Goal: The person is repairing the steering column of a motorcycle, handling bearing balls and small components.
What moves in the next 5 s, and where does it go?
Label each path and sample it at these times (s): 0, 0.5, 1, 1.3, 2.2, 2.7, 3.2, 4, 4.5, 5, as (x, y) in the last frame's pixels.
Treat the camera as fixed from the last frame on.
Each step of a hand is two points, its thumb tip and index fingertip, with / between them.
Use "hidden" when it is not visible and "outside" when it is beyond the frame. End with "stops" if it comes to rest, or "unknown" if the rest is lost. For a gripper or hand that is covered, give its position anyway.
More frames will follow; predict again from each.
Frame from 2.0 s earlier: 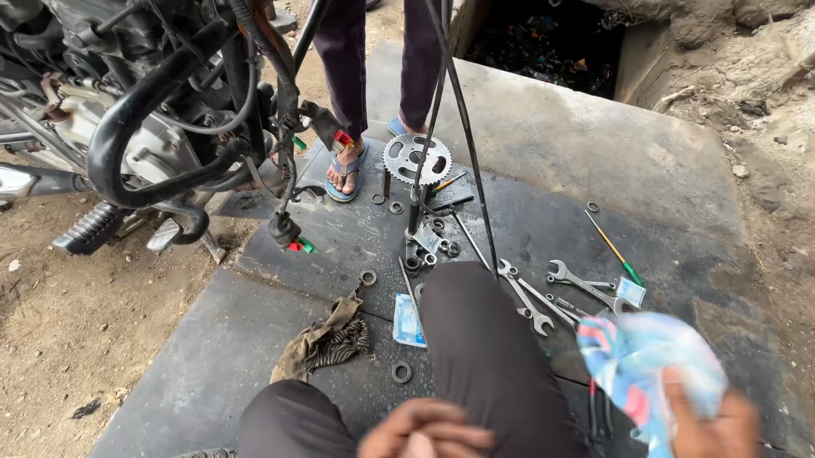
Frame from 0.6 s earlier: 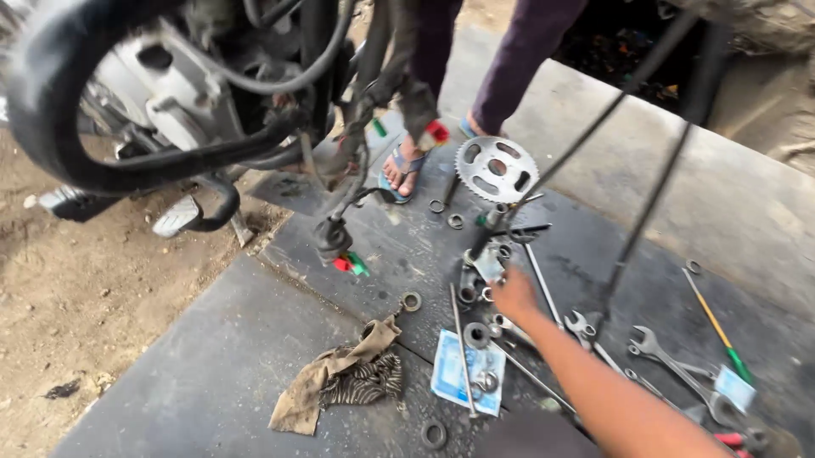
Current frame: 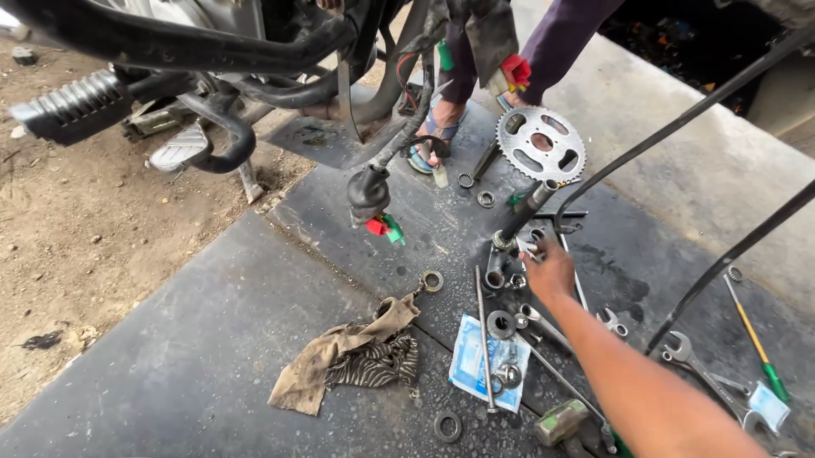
right hand: (521, 259)/(535, 249) (535, 341)/(544, 317) unknown

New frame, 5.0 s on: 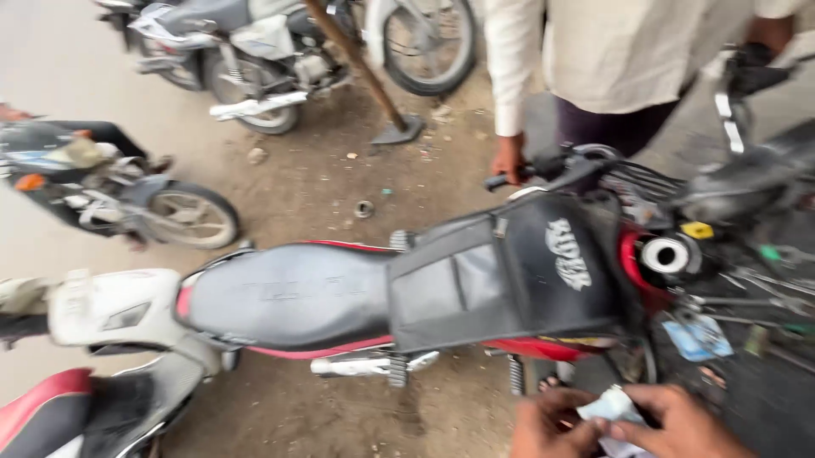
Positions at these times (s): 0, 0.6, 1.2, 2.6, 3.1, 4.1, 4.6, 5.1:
small white grease sachet: (614, 417) (573, 404) (623, 357) (709, 420) (685, 408) (697, 426) (699, 414) (678, 411)
left hand: (591, 420)/(589, 403) (560, 403)/(554, 388) (606, 360)/(601, 344) (697, 391)/(692, 398) (663, 362)/(668, 370) (677, 372)/(682, 384) (667, 373)/(672, 378) (648, 376)/(654, 385)
right hand: (606, 427)/(598, 405) (589, 404)/(600, 331) (631, 356)/(631, 320) (712, 419)/(717, 412) (704, 421)/(725, 427) (699, 406)/(700, 403) (681, 435)/(675, 413) (677, 453)/(678, 436)

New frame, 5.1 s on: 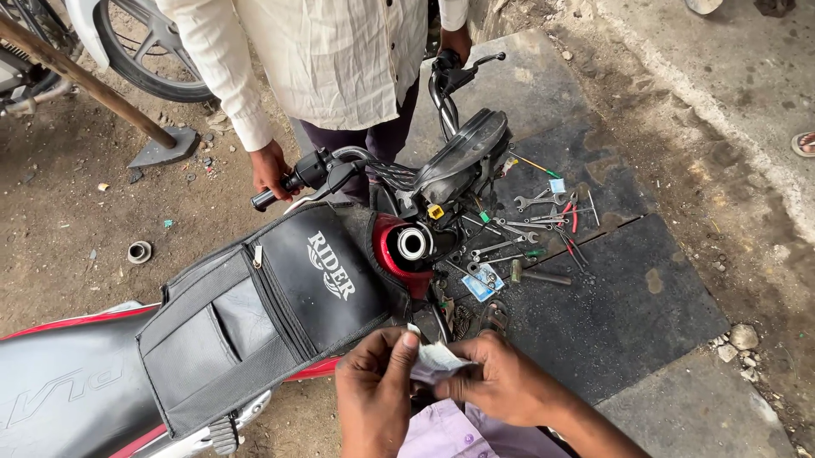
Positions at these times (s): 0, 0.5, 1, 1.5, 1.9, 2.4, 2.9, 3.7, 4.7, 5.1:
small white grease sachet: (436, 360) (445, 351) (448, 370) (441, 386) (435, 387) (449, 362) (460, 372) (462, 378) (452, 363) (453, 354)
left hand: (410, 336)/(419, 343) (432, 345)/(437, 343) (428, 348)/(434, 358) (426, 356)/(429, 370) (415, 362)/(411, 356) (453, 370)/(446, 360) (459, 374)/(448, 368) (467, 383)/(454, 370) (459, 359)/(447, 352) (459, 345)/(448, 342)
right hand: (434, 398)/(439, 382) (439, 374)/(437, 364) (442, 385)/(453, 376) (443, 385)/(447, 366) (447, 391)/(448, 377) (462, 361)/(456, 354) (462, 378)/(461, 367) (472, 379)/(472, 367) (468, 361)/(462, 349) (472, 345)/(463, 335)

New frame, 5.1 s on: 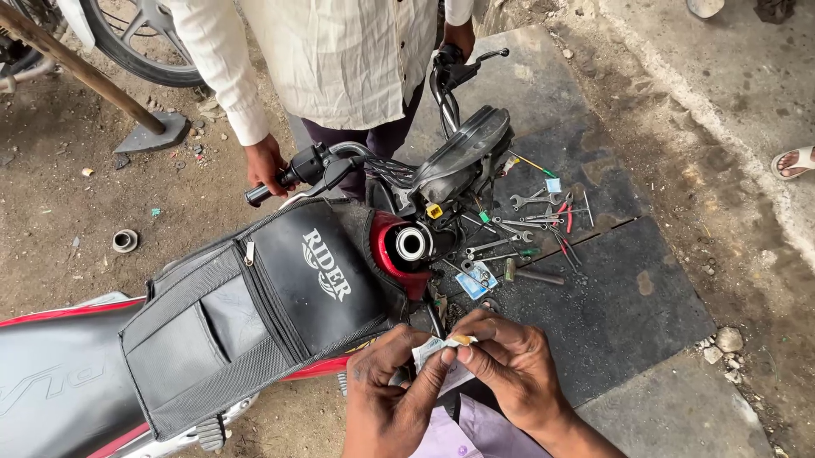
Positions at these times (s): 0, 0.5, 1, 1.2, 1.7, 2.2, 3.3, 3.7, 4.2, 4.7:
small white grease sachet: (444, 361) (433, 353) (426, 324) (368, 270) (364, 241) (360, 242) (355, 238) (353, 235) (349, 232) (347, 234)
left hand: (452, 354)/(441, 349) (433, 328)/(439, 333) (425, 320)/(421, 312) (374, 266)/(370, 268) (359, 228)/(363, 225) (351, 230)/(355, 222) (344, 228)/(348, 221) (342, 225)/(345, 219) stops
right hand: (463, 351)/(454, 342) (446, 330)/(438, 316) (463, 312)/(448, 286) (465, 260)/(445, 230) (454, 256)/(437, 216) (470, 257)/(443, 211) (494, 216)/(436, 195) (500, 229)/(436, 202) (491, 166)/(425, 192) (503, 175)/(423, 184)

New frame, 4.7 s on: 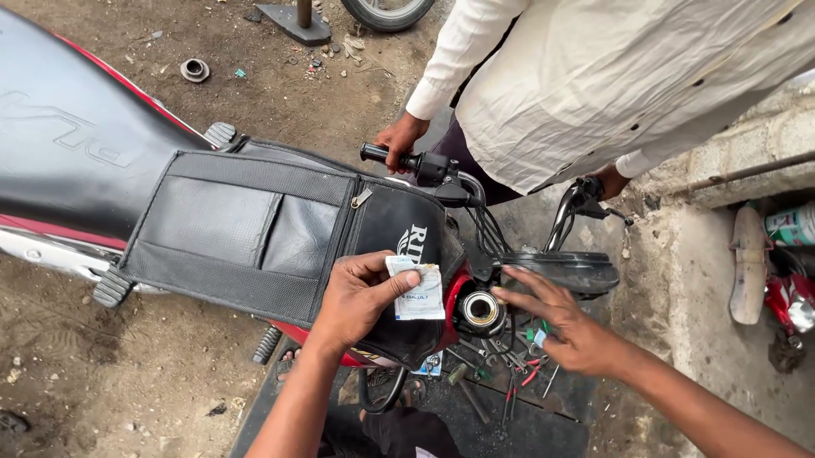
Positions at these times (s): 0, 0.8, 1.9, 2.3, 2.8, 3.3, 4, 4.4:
small white grease sachet: (416, 289) (415, 290) (414, 297) (418, 292) (420, 294) (418, 292) (418, 294) (427, 320)
left hand: (416, 277)/(421, 272) (413, 280)/(417, 275) (413, 282)/(418, 277) (416, 283)/(421, 280) (417, 282)/(423, 280) (419, 282)/(424, 275) (421, 284)/(428, 279) (429, 314)/(432, 308)
right hand: (552, 344)/(492, 295) (568, 331)/(501, 333) (542, 304)/(474, 292) (557, 331)/(492, 322) (509, 376)/(473, 319) (501, 344)/(485, 309) (490, 335)/(490, 300) (431, 337)/(452, 276)

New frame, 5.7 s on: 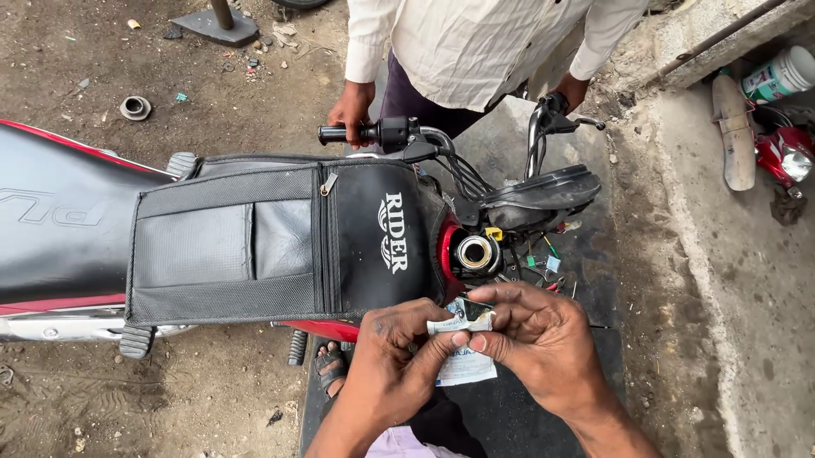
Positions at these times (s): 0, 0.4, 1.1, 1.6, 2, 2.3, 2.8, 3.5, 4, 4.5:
small white grease sachet: (461, 349) (459, 344) (451, 338) (428, 310) (420, 259) (420, 256) (418, 258) (415, 251) stops
left hand: (467, 333)/(458, 334) (466, 326)/(456, 328) (454, 314)/(459, 324) (431, 287)/(434, 300) (424, 240)/(425, 251) (423, 238)/(423, 249) (422, 239)/(426, 250) (419, 235)/(417, 250) (414, 232)/(414, 245) (412, 231)/(411, 245)
right hand: (474, 342)/(471, 296) (478, 333)/(468, 317) (467, 324)/(460, 309) (501, 302)/(487, 270) (510, 300)/(480, 263) (499, 295)/(477, 261) (454, 290)/(478, 260) (484, 308)/(470, 248) (486, 317)/(476, 256) (480, 313)/(474, 242)

